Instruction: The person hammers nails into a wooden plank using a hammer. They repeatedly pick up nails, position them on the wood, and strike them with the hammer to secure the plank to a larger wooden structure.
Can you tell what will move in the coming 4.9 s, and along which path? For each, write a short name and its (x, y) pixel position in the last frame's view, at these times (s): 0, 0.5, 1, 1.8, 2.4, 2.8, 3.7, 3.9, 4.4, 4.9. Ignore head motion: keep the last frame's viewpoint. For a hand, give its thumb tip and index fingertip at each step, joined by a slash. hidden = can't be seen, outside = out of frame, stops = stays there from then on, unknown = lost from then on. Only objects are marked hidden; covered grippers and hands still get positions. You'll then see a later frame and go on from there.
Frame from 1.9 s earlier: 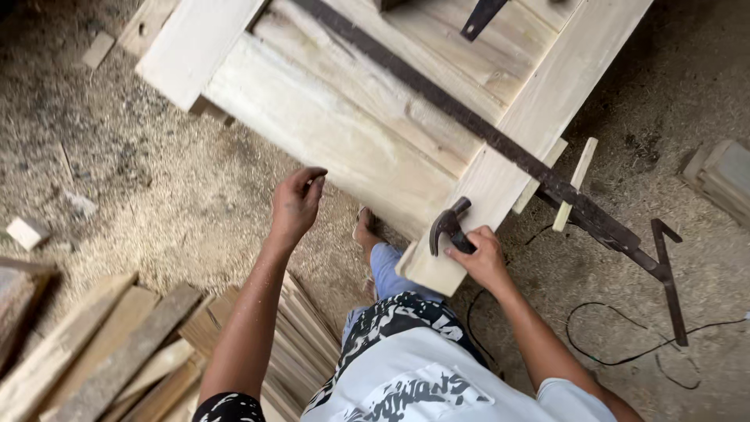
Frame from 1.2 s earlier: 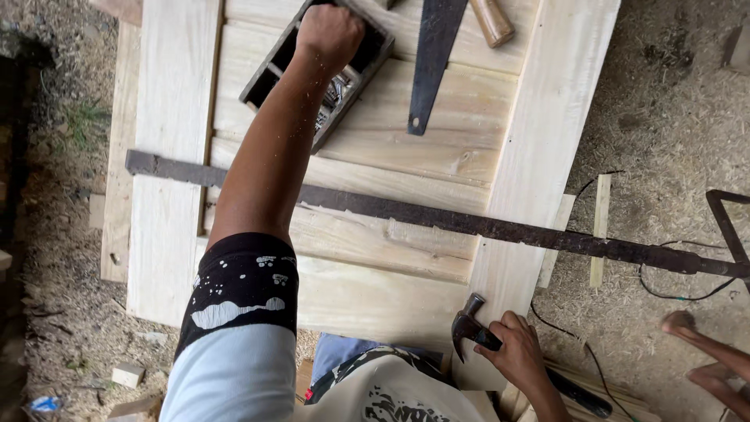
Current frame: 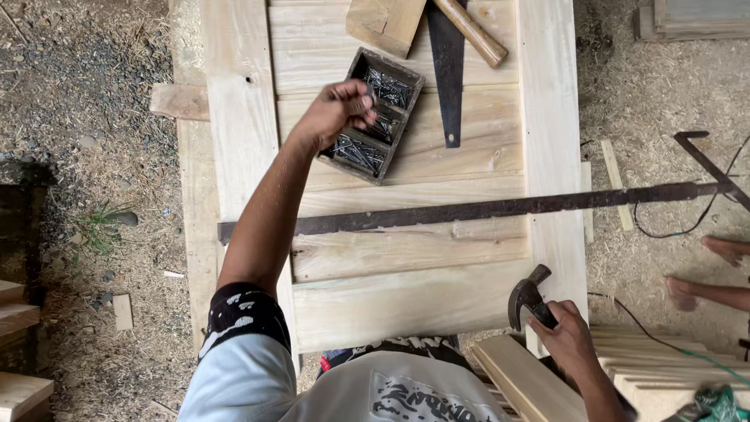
claw hammer with black handle: (539, 311) (419, 339) outside outside outside (299, 380) outside outside (295, 404) (299, 361)
handful of small metal nails: (369, 98) (373, 330) outside outside (237, 362) (236, 354) hidden hidden hidden hidden
left hand: (368, 99)/(370, 102) (370, 333)/(371, 335) outside outside (245, 360)/(241, 368) (240, 364)/(241, 367) (281, 301)/(287, 296) (280, 304)/(286, 302) stops
right hand: (530, 320)/(543, 316) (390, 341)/(392, 328) outside outside (281, 421)/(295, 409) (281, 390)/(289, 392) outside outside (281, 409)/(292, 401) (287, 367)/(298, 362)

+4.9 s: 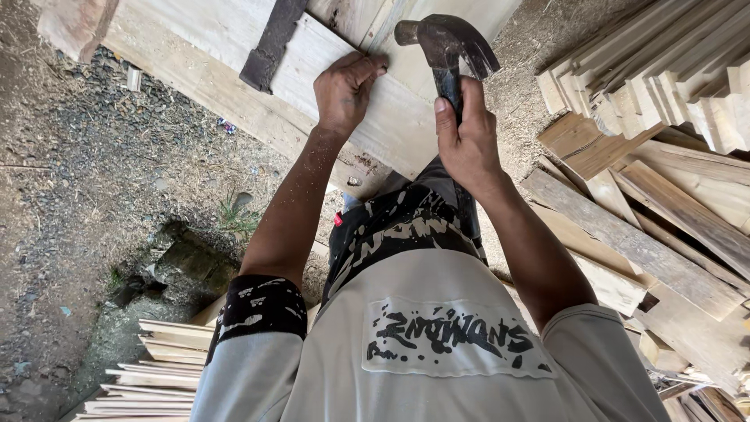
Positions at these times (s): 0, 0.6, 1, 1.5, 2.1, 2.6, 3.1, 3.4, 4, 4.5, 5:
claw hammer with black handle: (449, 87) (452, 76) (485, 80) (474, 81) (425, 98) (436, 94) (438, 95) (442, 125) (515, 224) (490, 211) (499, 182)
handful of small metal nails: hidden hidden hidden hidden (332, 97) (335, 96) (300, 110) (308, 133) hidden hidden hidden
left hand: (377, 70)/(384, 62) (377, 71)/(384, 64) (359, 72)/(362, 66) (348, 93)/(351, 86) (350, 90)/(353, 84) (348, 87)/(352, 84) (296, 101)/(303, 95) (304, 116)/(313, 106) (385, 148)/(385, 151) (414, 108)/(420, 101) (417, 105)/(423, 100)
right hand: (442, 102)/(449, 89) (439, 101)/(448, 84) (467, 103)/(478, 82) (452, 101)/(455, 89) (422, 108)/(432, 98) (428, 119)/(433, 107) (419, 113)/(430, 97) (440, 147)/(445, 132) (507, 227)/(509, 232) (477, 224)/(480, 225) (486, 190)/(489, 188)

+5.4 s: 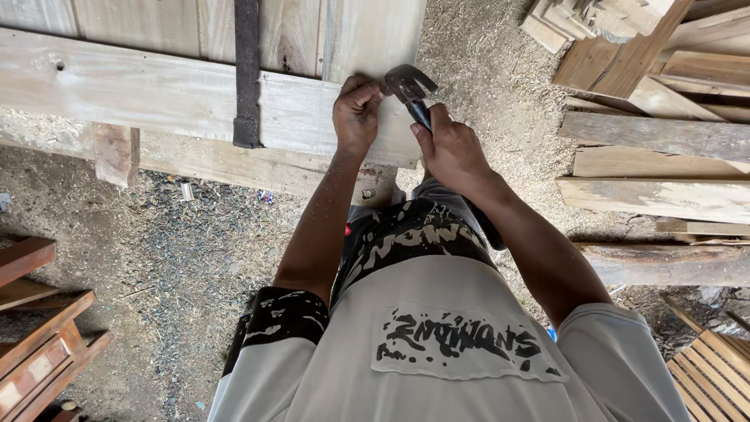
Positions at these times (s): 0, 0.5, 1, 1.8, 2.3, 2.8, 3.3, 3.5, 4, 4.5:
claw hammer with black handle: (421, 113) (424, 103) (459, 74) (443, 107) (458, 88) (445, 106) (432, 132) (404, 134) (409, 118) (434, 120)
handful of small metal nails: hidden hidden hidden (337, 188) (331, 183) (331, 174) (354, 160) (369, 151) (365, 160) hidden
left hand: (387, 92)/(386, 86) (384, 92)/(386, 83) (371, 101)/(373, 93) (337, 180)/(338, 167) (326, 170)/(333, 163) (326, 167)/(329, 152) (348, 151)/(346, 139) (360, 138)/(360, 124) (362, 144)/(368, 130) (360, 97)/(360, 92)
right hand: (419, 126)/(429, 118) (421, 113)/(431, 104) (448, 97)/(452, 85) (438, 117)/(441, 114) (446, 116)/(450, 110) (422, 132)/(431, 118) (408, 159)/(419, 146) (382, 166)/(390, 152) (390, 143)/(396, 124) (417, 139)/(430, 135)

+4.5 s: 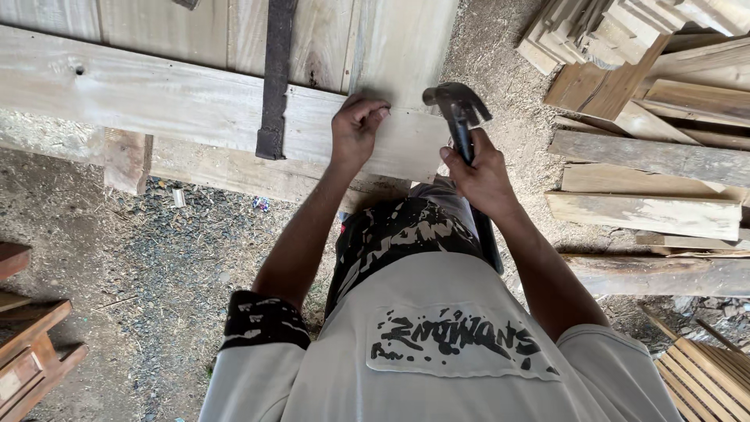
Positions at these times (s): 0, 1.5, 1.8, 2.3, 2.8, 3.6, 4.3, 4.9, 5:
claw hammer with black handle: (462, 135) (447, 102) (430, 115) (436, 115) (468, 94) (426, 136) (418, 113) (421, 146) (419, 149)
handful of small metal nails: hidden hidden hidden hidden hidden hidden (330, 182) (390, 177) (393, 177)
left hand: (387, 109)/(388, 104) (387, 106)/(391, 101) (384, 103)/(388, 100) (350, 116)/(350, 114) (352, 115)/(349, 116) (349, 115)/(345, 116) (324, 173)/(324, 159) (383, 162)/(383, 159) (389, 162)/(389, 157)
right hand: (445, 153)/(457, 149) (444, 118)/(449, 120) (431, 133)/(435, 137) (433, 123)/(437, 117) (461, 118)/(463, 119) (422, 153)/(430, 148) (403, 135)/(407, 126) (404, 178)/(409, 159) (405, 176)/(412, 151)

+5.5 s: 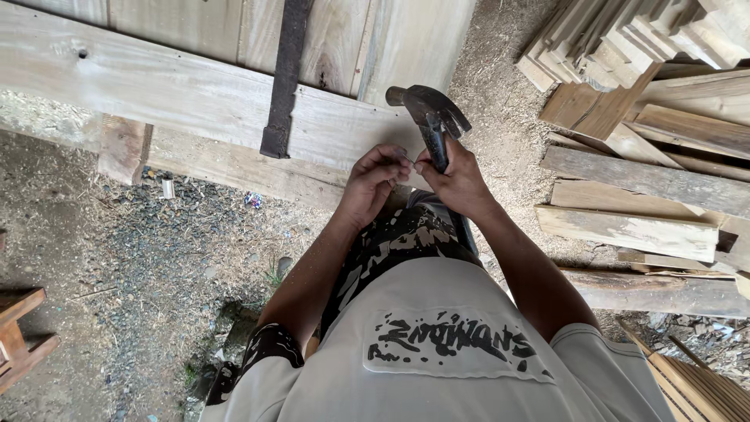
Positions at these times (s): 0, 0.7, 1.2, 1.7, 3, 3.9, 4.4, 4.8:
claw hammer with black handle: (435, 140) (470, 127) (436, 126) (423, 132) (419, 141) (407, 158) (453, 159) (448, 154)
left hand: (395, 167)/(399, 155) (378, 112)/(384, 107) (381, 112)/(390, 105) (379, 113)/(385, 110) (342, 128)/(343, 122) (320, 121)/(327, 112) (395, 158)/(403, 140) (399, 174)/(409, 154)
right hand: (417, 166)/(424, 156) (455, 144)/(465, 150) (434, 143)/(440, 141) (426, 143)/(434, 136) (429, 133)/(430, 141) (409, 167)/(417, 165) (427, 183)/(443, 160) (428, 176)/(435, 160)

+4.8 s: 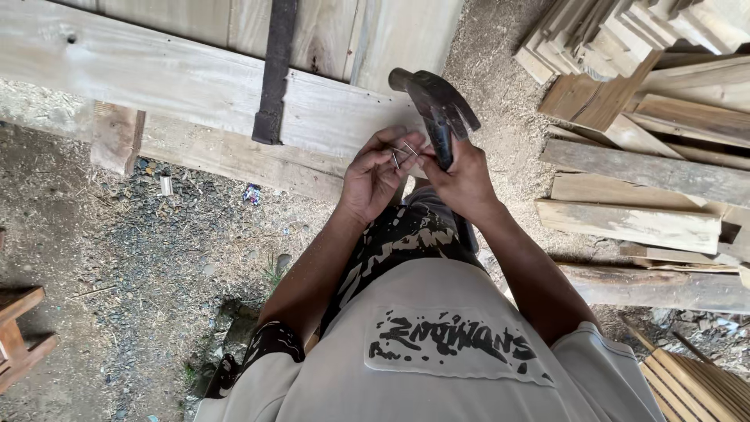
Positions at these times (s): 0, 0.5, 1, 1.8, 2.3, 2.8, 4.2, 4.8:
claw hammer with black handle: (439, 131) (452, 122) (471, 108) (433, 108) (441, 101) (471, 77) (429, 173) (418, 160)
left hand: (390, 152)/(399, 132) (389, 111)/(393, 106) (391, 97)/(396, 92) (383, 97)/(391, 94) (343, 93)/(349, 83) (344, 101)/(348, 91) (360, 212)/(364, 199) (332, 222)/(334, 216)
right hand: (419, 155)/(426, 138) (435, 140)/(449, 131) (455, 121)/(468, 124) (431, 123)/(440, 131) (440, 110)/(446, 114) (463, 108)/(463, 116) (431, 186)/(441, 171) (416, 178)/(434, 172)

